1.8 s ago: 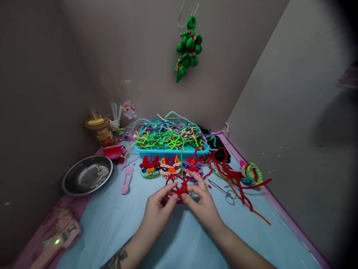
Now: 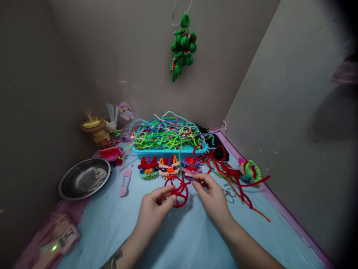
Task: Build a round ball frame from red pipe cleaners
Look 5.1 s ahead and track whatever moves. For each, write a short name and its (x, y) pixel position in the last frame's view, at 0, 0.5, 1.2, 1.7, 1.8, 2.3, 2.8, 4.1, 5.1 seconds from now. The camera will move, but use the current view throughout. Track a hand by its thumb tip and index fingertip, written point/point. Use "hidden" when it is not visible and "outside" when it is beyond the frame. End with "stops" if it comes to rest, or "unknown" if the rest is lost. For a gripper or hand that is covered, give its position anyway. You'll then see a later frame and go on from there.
right hand: (193, 182)/(191, 179) (187, 191)/(185, 195) (187, 194)/(181, 194) (186, 197)/(180, 195) (186, 197)/(181, 196) (187, 206)/(179, 192) (187, 197)/(185, 200) (186, 195)/(182, 195) (183, 195)/(184, 201)

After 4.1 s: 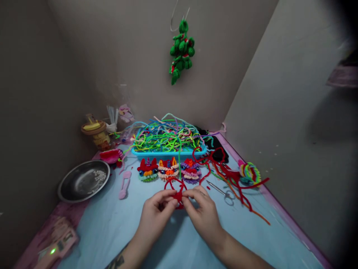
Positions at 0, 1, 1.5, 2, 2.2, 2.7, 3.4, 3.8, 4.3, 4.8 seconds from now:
red pipe cleaner ball frame: (176, 194) (176, 195) (174, 192) (171, 189) (172, 191) (171, 188) (178, 199) (179, 191) (177, 194) (177, 196)
left hand: (177, 200)/(177, 194) (177, 202)/(175, 196) (172, 194)/(166, 187) (171, 192)/(164, 184) (173, 195)/(166, 187) (170, 191)/(163, 182) (178, 203)/(175, 191) (176, 200)/(172, 183) (180, 199)/(171, 183) (181, 203)/(172, 184)
right hand: (185, 197)/(181, 198) (182, 198)/(183, 204) (183, 198)/(182, 196) (186, 207)/(181, 210) (186, 214)/(180, 218) (184, 202)/(183, 189) (180, 197)/(183, 205) (186, 187)/(189, 199) (181, 193)/(185, 202) (180, 194)/(183, 200)

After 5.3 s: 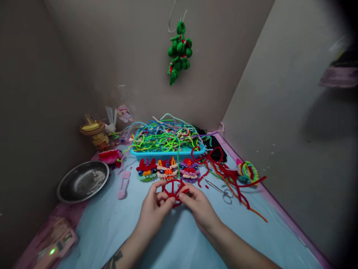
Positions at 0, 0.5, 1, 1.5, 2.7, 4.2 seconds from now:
right hand: (179, 194)/(181, 198) (185, 192)/(183, 187) (184, 194)/(180, 190) (180, 205)/(177, 201) (182, 209)/(171, 209) (182, 189)/(184, 198)

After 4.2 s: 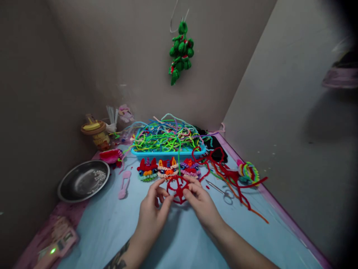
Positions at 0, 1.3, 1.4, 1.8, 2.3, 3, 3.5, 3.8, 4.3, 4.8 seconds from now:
red pipe cleaner ball frame: (178, 190) (174, 194) (174, 194) (175, 195) (176, 193) (178, 195) (177, 198) (178, 197) (177, 195) (176, 194)
left hand: (170, 196)/(165, 180) (173, 193)/(164, 182) (173, 193)/(164, 183) (175, 195)/(165, 183) (175, 198)/(166, 184) (176, 197)/(166, 185) (178, 203)/(172, 188) (174, 198)/(167, 182) (178, 200)/(174, 186) (176, 199)/(172, 187)
right hand: (183, 189)/(184, 198) (183, 200)/(179, 195) (182, 200)/(178, 195) (180, 199)/(175, 198) (181, 200)/(180, 207) (179, 201)/(183, 198) (184, 198)/(181, 202) (183, 193)/(184, 201) (181, 194)/(182, 201) (181, 196)/(182, 204)

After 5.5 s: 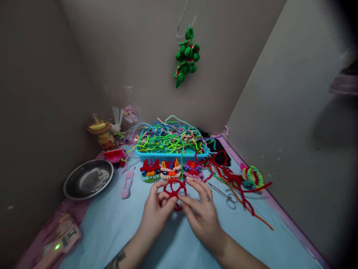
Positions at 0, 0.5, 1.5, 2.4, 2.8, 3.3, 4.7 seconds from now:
red pipe cleaner ball frame: (175, 194) (176, 192) (175, 195) (176, 195) (178, 194) (178, 195) (173, 203)
left hand: (177, 197)/(168, 187) (178, 199)/(170, 187) (178, 198)/(168, 186) (179, 201)/(171, 187) (179, 200)/(170, 186) (180, 201)/(171, 186) (154, 179)/(166, 179)
right hand: (186, 203)/(177, 198) (183, 198)/(179, 199) (183, 201)/(180, 202) (182, 201)/(179, 204) (183, 199)/(181, 204) (183, 197)/(182, 205) (202, 182)/(188, 186)

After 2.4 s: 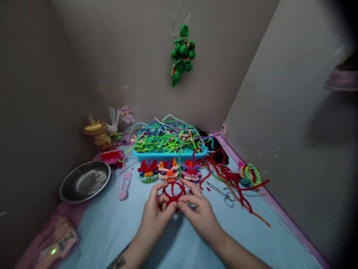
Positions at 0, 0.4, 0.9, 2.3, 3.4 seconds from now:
red pipe cleaner ball frame: (174, 195) (176, 195) (176, 195) (170, 202) (170, 202)
left hand: (176, 202)/(168, 188) (176, 200)/(168, 187) (177, 201)/(168, 187) (151, 181)/(163, 179) (199, 192)/(193, 173)
right hand: (180, 201)/(177, 204) (181, 200)/(179, 204) (181, 197)/(180, 205) (200, 181)/(185, 186) (214, 183)/(204, 169)

